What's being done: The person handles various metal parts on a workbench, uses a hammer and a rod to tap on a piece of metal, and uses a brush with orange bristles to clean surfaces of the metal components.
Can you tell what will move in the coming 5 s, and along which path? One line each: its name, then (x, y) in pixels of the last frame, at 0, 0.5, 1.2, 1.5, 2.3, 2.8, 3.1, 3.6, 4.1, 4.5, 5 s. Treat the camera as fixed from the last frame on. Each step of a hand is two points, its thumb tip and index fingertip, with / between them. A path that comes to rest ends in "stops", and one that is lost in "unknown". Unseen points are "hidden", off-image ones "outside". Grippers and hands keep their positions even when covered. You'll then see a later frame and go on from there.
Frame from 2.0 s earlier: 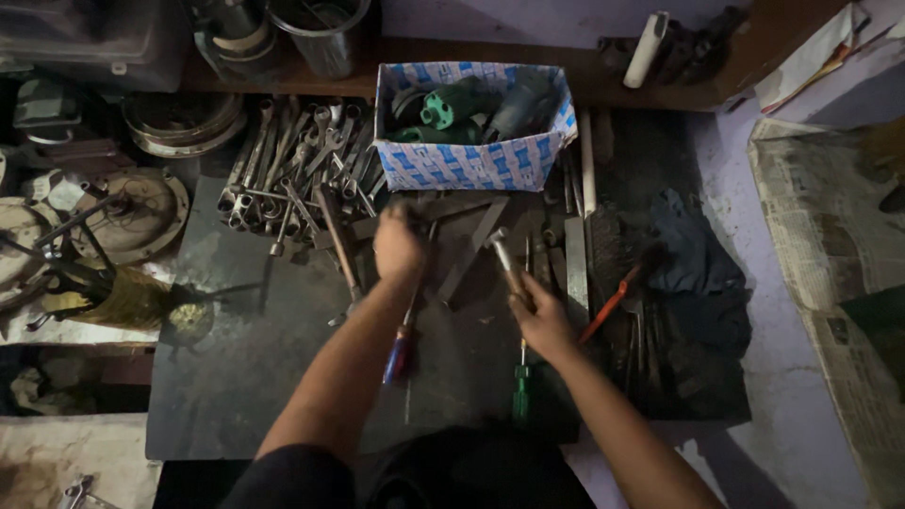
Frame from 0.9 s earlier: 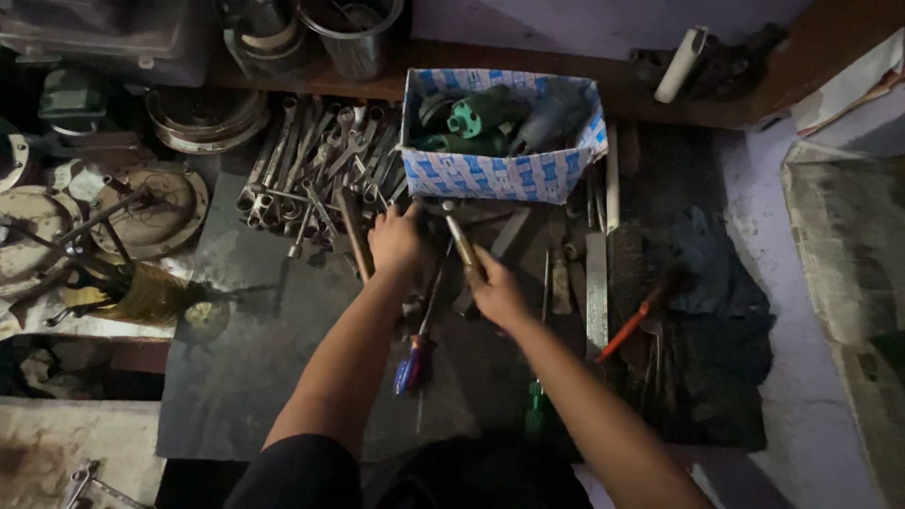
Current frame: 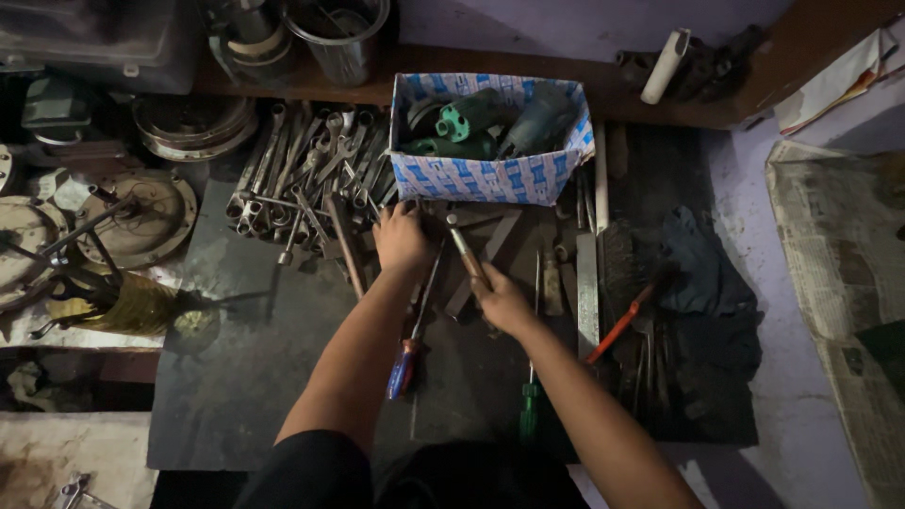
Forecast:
small hammer with wooden handle and shiny neck: (470, 257) (453, 260) (462, 254) (466, 252) (494, 245) (499, 247) (499, 248) (515, 261) (535, 260) stops
small dark metal part: (428, 222) (423, 223) (430, 219) (430, 220) (436, 215) (440, 216) (441, 219) (464, 244) (502, 263) stops
left hand: (425, 228)/(421, 206) (427, 234)/(429, 216) (426, 240)/(430, 210) (419, 235)/(429, 206) (445, 229)/(430, 205) (429, 237)/(449, 213) (440, 247)/(455, 214) (457, 247)/(452, 244) (485, 269)/(489, 268) (484, 276)/(485, 279) (481, 271)/(485, 275)
right hand: (472, 280)/(476, 261) (461, 281)/(465, 262) (469, 273)/(468, 252) (473, 273)/(479, 248) (497, 263)/(500, 244) (500, 268)/(503, 246) (498, 266)/(502, 245) (520, 278)/(523, 260) (529, 284)/(533, 272) stops

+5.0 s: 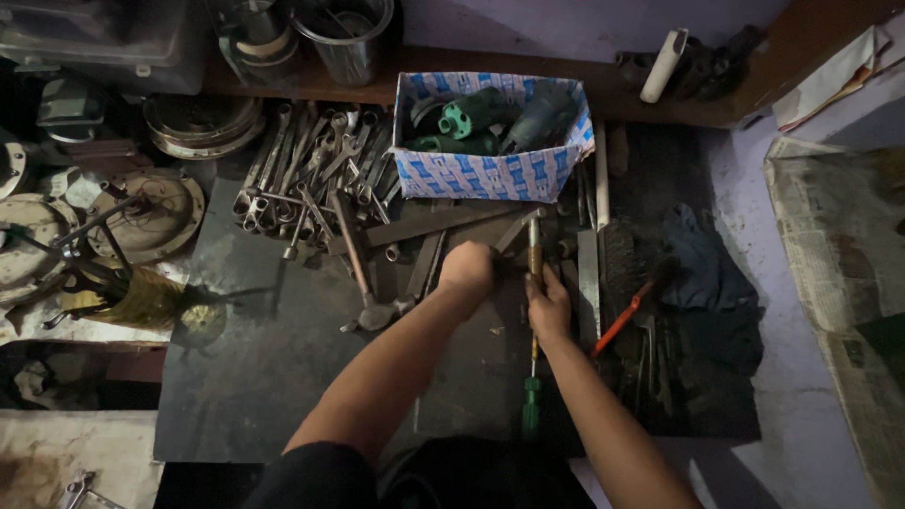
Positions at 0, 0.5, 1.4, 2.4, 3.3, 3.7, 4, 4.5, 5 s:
small hammer with wooden handle and shiny neck: (534, 254) (533, 254) (521, 293) (522, 292) (552, 261) (523, 296) (597, 248) (557, 268) (622, 229)
small dark metal part: (502, 262) (496, 266) (482, 270) (482, 271) (480, 271) (478, 273) (476, 271) (478, 273) (484, 274)
left hand: (482, 265)/(485, 269) (478, 268)/(484, 257) (481, 278)/(474, 264) (483, 279)/(477, 257) (482, 275)/(476, 258) (477, 276)/(475, 259) (482, 278)/(475, 260) (488, 284)/(476, 258) (480, 284)/(478, 257)
right hand: (528, 278)/(533, 260) (526, 275)/(527, 263) (524, 309)/(519, 310) (532, 296)/(530, 305) (569, 301)/(557, 300) (542, 312)/(537, 320) (594, 286)/(579, 282) (574, 292)/(569, 298) (529, 282)/(516, 264)

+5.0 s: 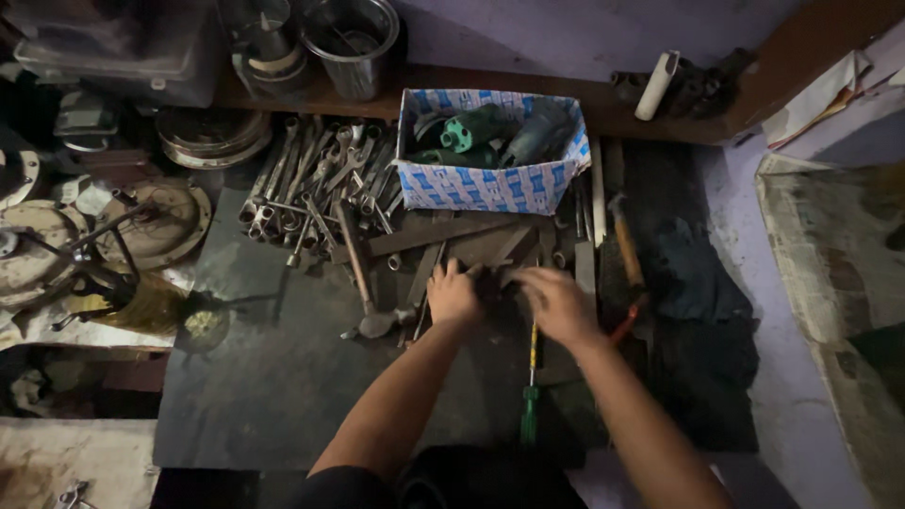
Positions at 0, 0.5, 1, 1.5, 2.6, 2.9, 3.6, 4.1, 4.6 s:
small dark metal part: (488, 283) (487, 273) (473, 291) (469, 289) (467, 293) (470, 293) hidden hidden (473, 304)
dark flat metal file: (506, 250) (506, 250) (506, 250) (506, 250) (506, 250) (506, 250) (487, 259) (482, 266) (496, 254)
left hand: (484, 292)/(482, 266) (466, 302)/(465, 258) (460, 307)/(451, 295) (465, 303)/(448, 298) (465, 305)/(448, 299) (465, 298)/(451, 296) (464, 303)/(451, 294) (455, 317)/(448, 287) (458, 314)/(449, 286)
right hand: (532, 290)/(520, 272) (507, 265)/(504, 254) (494, 281)/(483, 276) (487, 295)/(479, 289) (492, 308)/(475, 285) (476, 298)/(477, 267) (494, 266)/(508, 232) (487, 274)/(502, 239) (484, 321)/(476, 277)

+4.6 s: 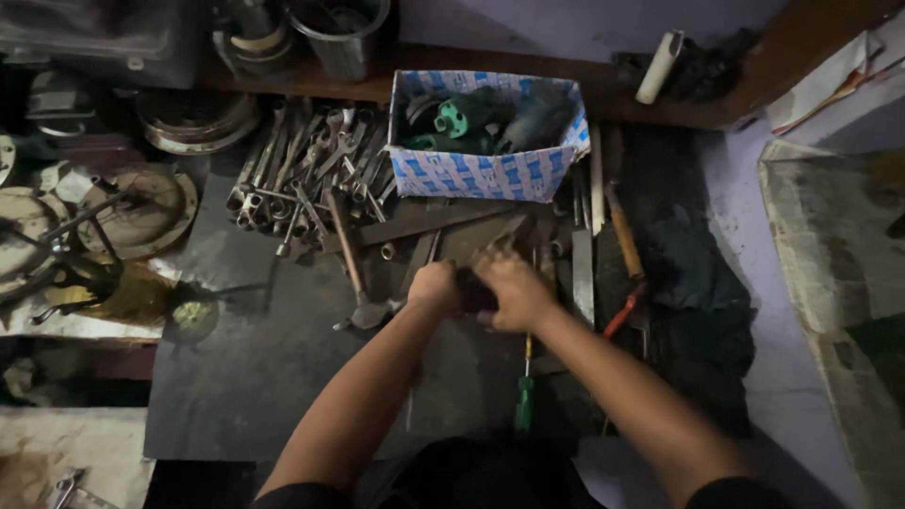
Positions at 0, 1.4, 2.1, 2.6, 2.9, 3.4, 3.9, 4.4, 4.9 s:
left hand: (461, 303)/(452, 274) (460, 294)/(454, 280) (465, 301)/(453, 265) (466, 306)/(451, 268) (470, 294)/(456, 270) (472, 292)/(459, 285) (463, 293)/(456, 279) (460, 300)/(453, 285) (452, 284)/(452, 279)
right hand: (487, 309)/(479, 265) (473, 314)/(472, 274) (489, 317)/(488, 287) (511, 282)/(489, 267) (501, 305)/(479, 281) (502, 286)/(492, 277) (511, 288)/(488, 266) (536, 282)/(526, 238) (492, 304)/(475, 265)

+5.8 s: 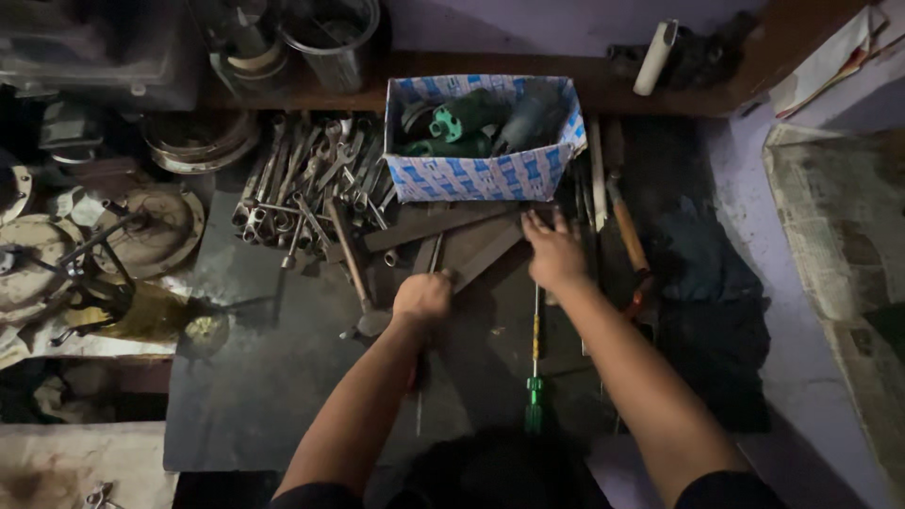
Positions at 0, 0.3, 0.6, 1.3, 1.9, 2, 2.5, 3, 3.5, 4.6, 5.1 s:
dark flat metal file: (484, 259) (494, 246) (476, 262) (499, 248) (479, 264) (484, 262) (503, 251) (494, 257) (481, 257) stops
left hand: (444, 282)/(442, 286) (442, 288)/(441, 287) (444, 285)/(443, 283) (446, 283)/(443, 285) (447, 286)/(446, 284) (447, 287)/(448, 281) (450, 289)/(454, 283) stops
right hand: (544, 255)/(525, 212) (502, 313)/(471, 270) (504, 281)/(496, 251) (497, 318)/(473, 270) (507, 281)/(495, 241) (522, 254)/(515, 214) (498, 314)/(476, 268) (504, 325)/(486, 287) (496, 275)/(502, 252) (468, 308)/(490, 270) (498, 278)/(499, 266)

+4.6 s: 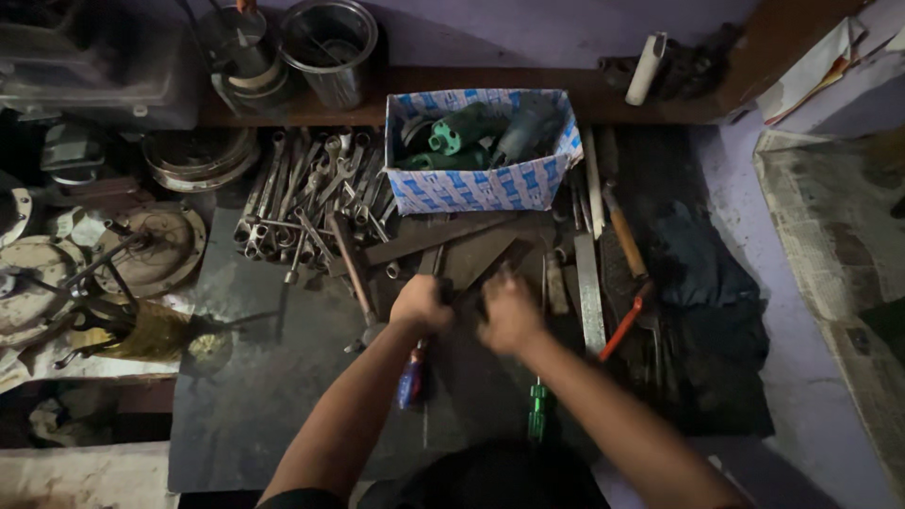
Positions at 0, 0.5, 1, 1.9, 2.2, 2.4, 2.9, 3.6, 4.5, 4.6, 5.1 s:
left hand: (456, 307)/(449, 298) (452, 307)/(458, 291) (462, 297)/(459, 290) stops
right hand: (468, 321)/(489, 283) (498, 291)/(498, 279) (495, 307)/(501, 289) (481, 304)/(489, 284) (467, 315)/(481, 292) (473, 319)/(473, 302) (479, 301)/(478, 285) (442, 368)/(447, 326) (471, 330)/(480, 311) (461, 361)/(459, 331) (451, 362)/(459, 345)

